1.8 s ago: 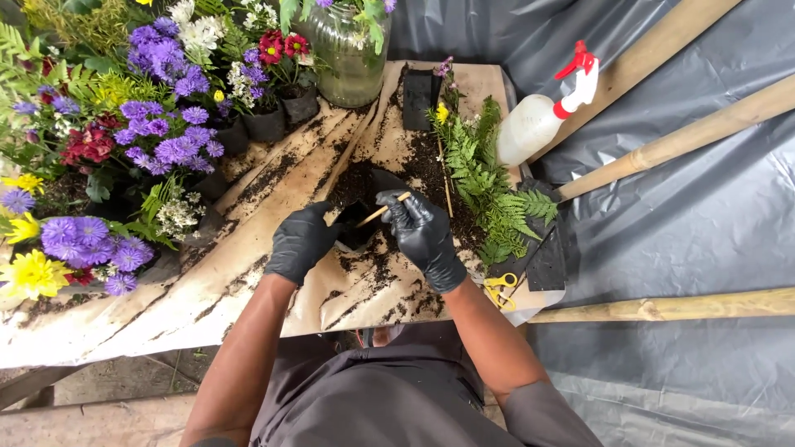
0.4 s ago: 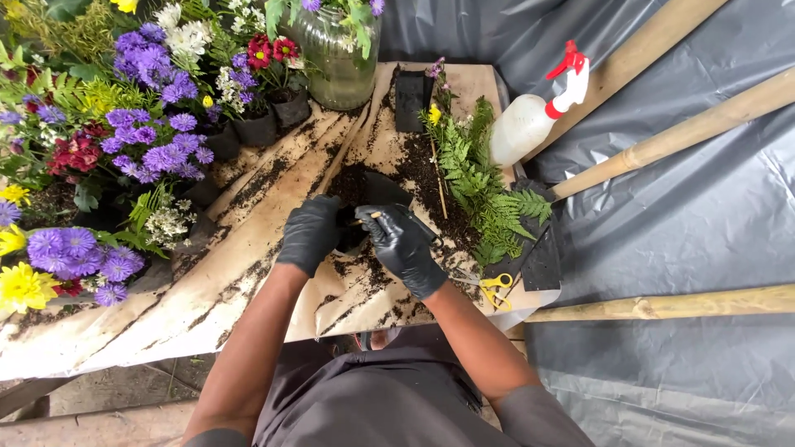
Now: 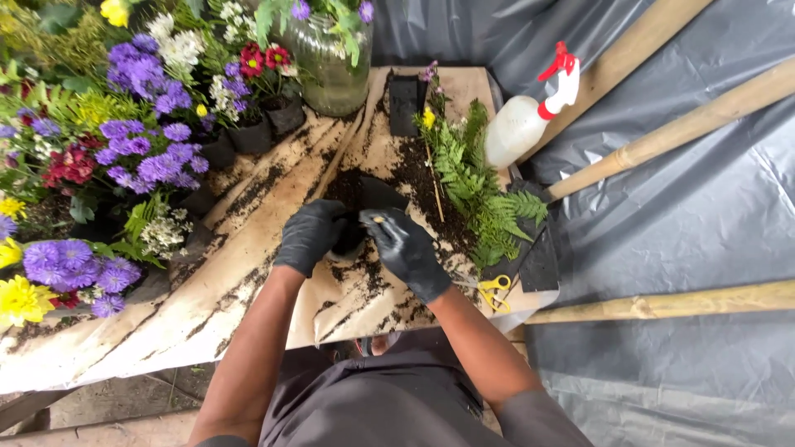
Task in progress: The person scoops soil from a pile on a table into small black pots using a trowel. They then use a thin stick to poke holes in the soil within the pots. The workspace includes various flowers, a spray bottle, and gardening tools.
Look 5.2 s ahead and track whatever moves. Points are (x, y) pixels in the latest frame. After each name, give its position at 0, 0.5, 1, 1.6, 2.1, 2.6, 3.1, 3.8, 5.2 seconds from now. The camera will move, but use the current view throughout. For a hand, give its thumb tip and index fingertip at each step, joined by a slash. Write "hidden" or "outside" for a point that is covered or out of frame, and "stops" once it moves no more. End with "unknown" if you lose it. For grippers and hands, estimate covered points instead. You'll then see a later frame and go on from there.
small black pot: (347, 236) (343, 237) (344, 237) (322, 241) (306, 243) stops
thin wooden stick: (375, 220) (445, 258) (447, 264) (455, 266) stops
black hand trowel: (388, 199) (388, 199) (388, 199) (401, 202) (397, 200) (415, 235) (395, 237) (371, 209) (421, 191)
left hand: (345, 220)/(348, 210) (333, 226)/(329, 213) (340, 220)/(343, 210) (311, 222)/(315, 216) (302, 222)/(300, 219) (267, 207)/(265, 211) (259, 219)/(264, 211) (251, 218)/(262, 213) (257, 222)/(264, 217)
right hand: (372, 220)/(367, 213) (450, 268)/(450, 260) (447, 286)/(444, 273) (423, 246)/(429, 227) (409, 222)/(414, 211) (449, 264)/(450, 241) (421, 269)/(412, 252) (404, 230)/(398, 216) (443, 209)/(431, 190)

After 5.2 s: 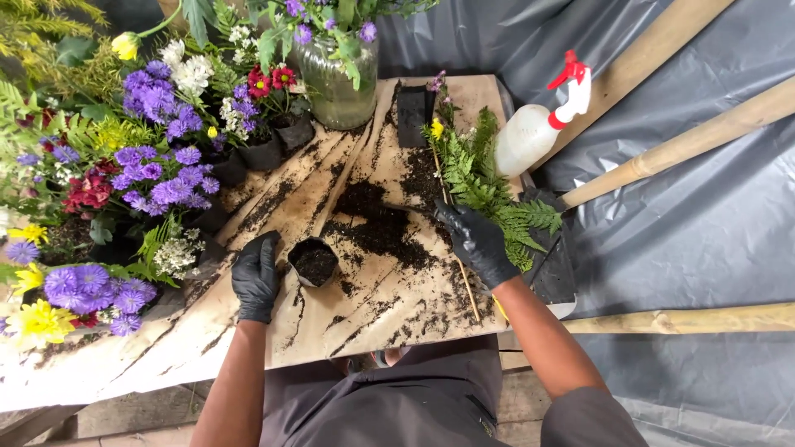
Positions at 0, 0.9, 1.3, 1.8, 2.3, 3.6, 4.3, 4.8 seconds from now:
black hand trowel: (429, 211) (367, 155) (392, 140) (380, 131) (378, 136) (379, 179) (373, 135) (399, 130)
right hand: (453, 223)/(440, 204) (399, 158)/(386, 142) (428, 145)/(416, 131) (420, 137)/(404, 119) (415, 148)/(406, 130) (418, 161)/(411, 147) (415, 153)/(407, 140) (433, 150)/(422, 136)

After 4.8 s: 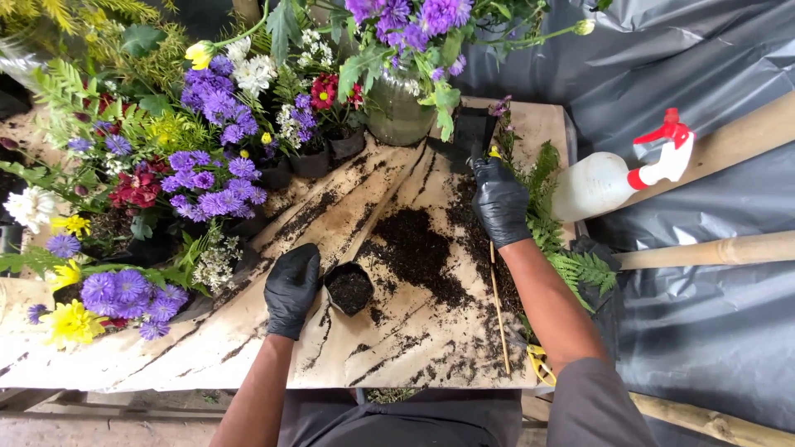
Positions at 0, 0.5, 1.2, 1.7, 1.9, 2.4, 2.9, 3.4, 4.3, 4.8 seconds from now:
black hand trowel: (453, 153) (442, 156) (402, 189) (395, 161) (394, 170) (401, 198) (336, 188) (294, 217) (341, 196) (363, 219)
left hand: (318, 257)/(315, 249) (318, 257)/(315, 248) (319, 257)/(314, 248) (319, 256)/(315, 249) (320, 256)/(316, 248) (320, 256)/(318, 249) (305, 256)/(305, 244) (315, 258)/(315, 265) stops
right hand: (486, 180)/(476, 163) (464, 186)/(464, 184) (437, 200)/(429, 176) (430, 169)/(421, 148) (429, 173)/(420, 155) (432, 183)/(422, 162) (368, 183)/(359, 166) (306, 196)/(291, 186) (379, 179)/(362, 176) (390, 189)/(369, 191)

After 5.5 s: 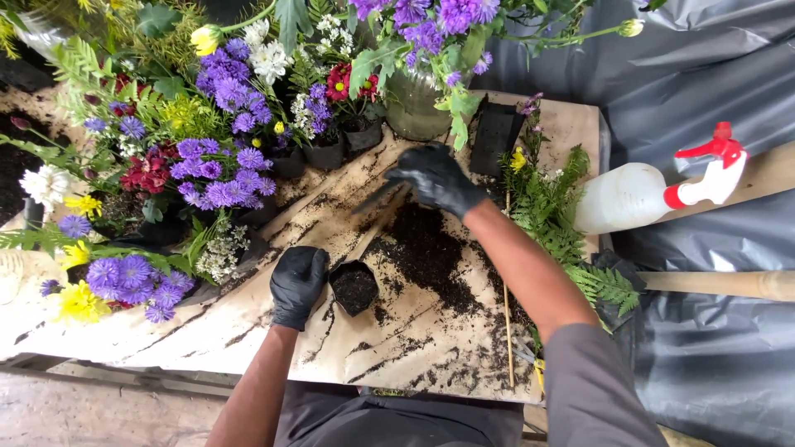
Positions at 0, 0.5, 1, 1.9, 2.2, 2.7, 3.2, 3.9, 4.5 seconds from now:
black hand trowel: (381, 194) (386, 218) (403, 194) (437, 294) (392, 274) (419, 257) (409, 255) (411, 342) (436, 288)
right hand: (413, 171)/(396, 171) (416, 187)/(400, 187) (442, 185)/(427, 184) (455, 324)/(453, 309) (399, 305)/(403, 293) (419, 282)/(421, 273) (415, 275)/(413, 271) (439, 363)/(435, 348) (457, 319)/(458, 299)

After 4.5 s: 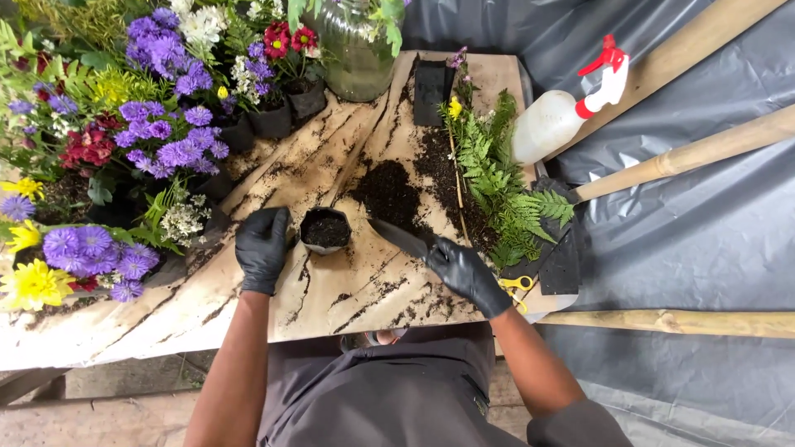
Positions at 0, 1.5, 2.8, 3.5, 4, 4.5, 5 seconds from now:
small black pot: (325, 231) (306, 196) (308, 206) (316, 203) (324, 237) (329, 253) (337, 254)
black hand trowel: (404, 240) (267, 292) (330, 221) (333, 236) (413, 247) (420, 246) (461, 294)
left hand: (286, 209)/(285, 212) (284, 167)/(289, 165) (286, 178)/(290, 179) (295, 180)/(297, 179) (309, 207)/(312, 207) (316, 229)/(319, 229) (323, 228)/(326, 228)
right hand: (427, 263)/(425, 246) (286, 336)/(278, 307) (308, 266)/(311, 268) (325, 273)/(334, 277) (433, 283)/(432, 253) (450, 265)/(442, 251) (488, 323)/(485, 306)

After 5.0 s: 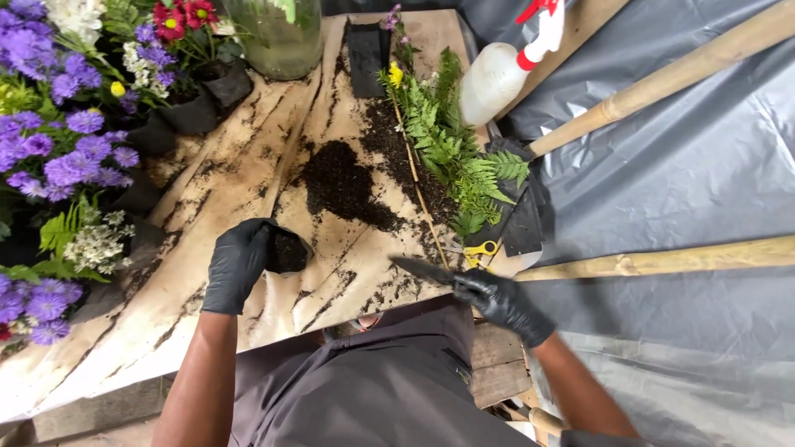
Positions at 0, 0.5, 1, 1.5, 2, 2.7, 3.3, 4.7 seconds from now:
small black pot: (287, 251) (290, 249) (291, 249) (286, 247) (293, 251) (293, 251) (293, 251) (317, 210)
black hand trowel: (426, 271) (436, 272) (397, 235) (399, 247) (372, 208) (393, 184) (380, 212) (388, 189)
left hand: (270, 225)/(274, 224) (266, 226)/(277, 224) (278, 223)/(277, 221) (278, 225)/(270, 221) (285, 229)/(280, 211) (340, 183)/(313, 166) (378, 178)/(355, 155) (283, 195)/(291, 176)
right hand: (456, 295)/(451, 278) (444, 310)/(437, 304) (400, 258)/(393, 274) (411, 267)/(423, 241) (404, 240)/(406, 223) (401, 225)/(410, 201) (382, 219)/(388, 214) (451, 203)/(445, 202)

